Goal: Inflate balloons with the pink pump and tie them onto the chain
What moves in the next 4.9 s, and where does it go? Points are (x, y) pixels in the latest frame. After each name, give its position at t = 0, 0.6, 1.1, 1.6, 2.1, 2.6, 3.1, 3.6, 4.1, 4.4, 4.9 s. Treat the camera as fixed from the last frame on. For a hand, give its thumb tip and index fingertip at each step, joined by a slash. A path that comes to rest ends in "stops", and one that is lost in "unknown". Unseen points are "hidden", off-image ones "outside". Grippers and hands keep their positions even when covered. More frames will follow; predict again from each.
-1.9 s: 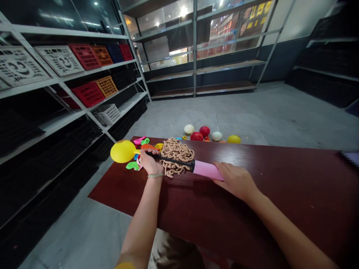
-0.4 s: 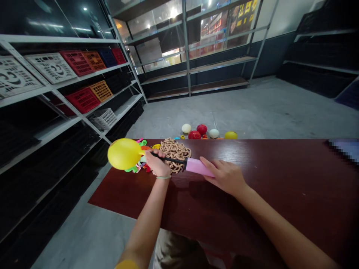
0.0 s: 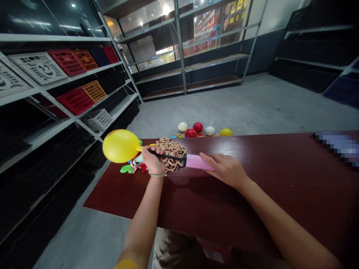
yellow balloon with cartoon print: (121, 146) (130, 135) (128, 141) (110, 160) (119, 136) (144, 126) (116, 170) (121, 132) (165, 123) (114, 170) (161, 117)
pink hand pump: (195, 161) (191, 164) (191, 166) (198, 162) (196, 163) (190, 166) (196, 162) (199, 161) (189, 165) (199, 162) (195, 161)
left hand: (145, 145)/(148, 149) (156, 145)/(159, 149) (154, 147)/(158, 151) (135, 148)/(139, 152) (147, 146)/(152, 150) (161, 146)/(166, 151) (141, 149)/(145, 151) (143, 145)/(147, 149) (158, 146)/(163, 151) (138, 145)/(143, 149) (161, 138)/(163, 143)
right hand: (205, 169)/(201, 154) (200, 171)/(201, 158) (199, 173)/(198, 160) (207, 167)/(204, 155) (206, 167)/(203, 154) (198, 173)/(196, 159) (205, 168)/(202, 155) (209, 165)/(205, 153) (196, 173)/(195, 160) (208, 166)/(204, 155) (202, 169)/(201, 156)

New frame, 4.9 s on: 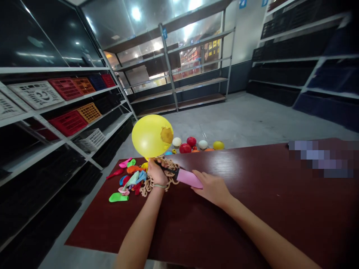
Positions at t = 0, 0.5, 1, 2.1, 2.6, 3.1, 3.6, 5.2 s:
yellow balloon with cartoon print: (153, 137) (120, 164) (113, 150) (128, 161) (113, 180) (113, 174) (127, 167) (149, 138)
pink hand pump: (187, 177) (189, 175) (188, 176) (187, 172) (190, 172) (208, 164) (188, 174) (199, 184)
left hand: (153, 157)/(156, 161) (159, 155)/(164, 160) (138, 142)/(141, 146) (153, 163)/(157, 165) (151, 165)/(155, 166) (147, 164)/(152, 166) (159, 162)/(164, 164) (153, 165)/(151, 174)
right hand: (195, 185)/(193, 172) (194, 184)/(193, 172) (193, 182)/(193, 172) (201, 177)/(195, 166) (205, 174)/(201, 163) (219, 166)/(215, 157) (197, 181)/(195, 169) (203, 176)/(201, 174)

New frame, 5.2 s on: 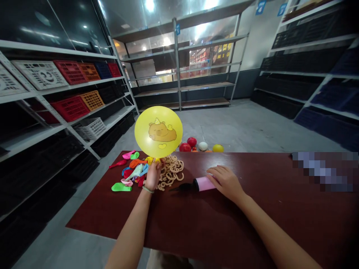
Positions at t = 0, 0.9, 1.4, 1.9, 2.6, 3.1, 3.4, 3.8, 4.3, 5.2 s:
yellow balloon with cartoon print: (159, 132) (179, 141) (182, 144) (183, 144) (191, 144) (175, 139) (169, 138) (171, 139) (185, 146) (194, 151)
short beige cord: hidden hidden hidden hidden hidden hidden hidden (177, 160) (166, 143) (165, 161)
left hand: (160, 160)/(157, 168) (169, 166)/(166, 172) (173, 170)/(172, 176) (170, 162)/(168, 173) (175, 168)/(174, 170) (165, 161)/(165, 162) (165, 162)/(165, 162) (167, 163)/(167, 163) (171, 165)/(171, 165) (166, 162)/(167, 163)
right hand: (209, 176)/(207, 173) (199, 172)/(188, 168) (176, 168)/(168, 163) (175, 166)/(172, 165) (178, 166)/(175, 163) (179, 164)/(171, 161) (175, 172)/(178, 172) (178, 155)/(179, 158) (162, 129)/(166, 131) (172, 159)/(167, 160)

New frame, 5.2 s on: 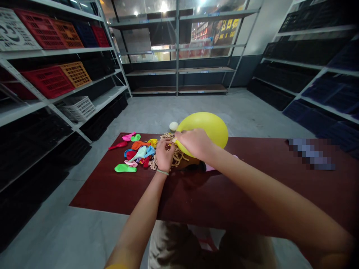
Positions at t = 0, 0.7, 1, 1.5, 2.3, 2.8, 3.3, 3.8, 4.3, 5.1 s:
yellow balloon with cartoon print: (203, 133) (190, 123) (176, 120) (188, 121) (192, 127) (191, 128) (194, 130) (193, 129) (188, 125) (193, 129)
short beige cord: (173, 142) (180, 145) (181, 145) (183, 146) (188, 150) (193, 150) (192, 153) (188, 150) (188, 148) (188, 156)
left hand: (172, 144)/(173, 145) (177, 143)/(176, 146) (180, 144)/(180, 146) (182, 145)/(181, 148) (180, 149)/(180, 146) (188, 152)/(190, 152) (192, 157)/(187, 158) (186, 149)/(190, 157) (187, 148)/(186, 151) (188, 157)/(188, 154)
right hand: (182, 140)/(177, 141) (187, 149)/(183, 149) (180, 155)/(181, 149) (181, 154)/(182, 150) (197, 147)/(195, 153) (201, 148)/(198, 151) (195, 149)/(202, 157) (200, 146)/(195, 147) (200, 148)/(198, 150) (194, 151)/(194, 153)

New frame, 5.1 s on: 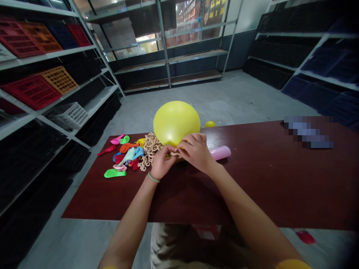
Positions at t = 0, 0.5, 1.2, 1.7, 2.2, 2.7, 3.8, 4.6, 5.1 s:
yellow balloon with cartoon print: (177, 124) (173, 123) (176, 124) (178, 124) (177, 122) (178, 123) (185, 67) (198, 118) hidden
short beige cord: (175, 153) (171, 153) (171, 153) (172, 150) (172, 149) (172, 148) (170, 119) hidden hidden
left hand: (175, 154)/(175, 151) (168, 151)/(168, 149) (170, 151)/(170, 149) (168, 148)/(168, 147) (170, 148)/(170, 147) (167, 146)/(168, 146) (169, 123)/(158, 114) (131, 169)/(133, 165) (127, 174)/(126, 173)
right hand: (180, 148)/(180, 150) (178, 149)/(178, 150) (176, 149)/(179, 151) (183, 144)/(183, 145) (178, 149)/(180, 145) (184, 145)/(185, 148) (185, 143)/(187, 148) (173, 157)/(176, 159) (162, 174)/(163, 174)

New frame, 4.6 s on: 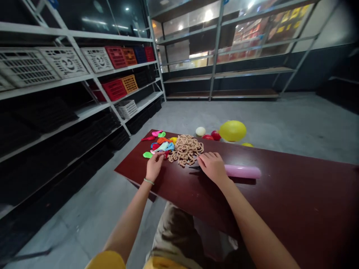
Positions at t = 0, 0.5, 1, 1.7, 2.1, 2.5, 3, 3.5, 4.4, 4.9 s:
pink hand pump: (233, 171) (233, 171) (233, 171) (228, 173) (229, 176) (228, 159) (218, 161) (216, 161) (215, 159) (212, 161)
green balloon: (148, 155) (148, 155) (168, 151) (193, 143) (187, 140) (188, 142) (189, 143) (189, 142) (188, 140) (182, 142)
left hand: (163, 155)/(165, 154) (158, 159)/(157, 158) (165, 151)/(166, 151) (189, 140)/(189, 139) (186, 139)/(186, 135) (187, 138)/(187, 136) (187, 138)/(187, 137) (191, 140)/(190, 137) (196, 142)/(191, 143) (184, 137)/(193, 140)
right hand: (199, 158)/(200, 161) (185, 168)/(186, 169) (198, 164)/(199, 161) (230, 172)/(230, 163) (233, 180)/(231, 171) (229, 166)/(232, 154) (220, 167)/(223, 155) (218, 167)/(221, 154) (216, 166)/(220, 154) (213, 168)/(216, 155)

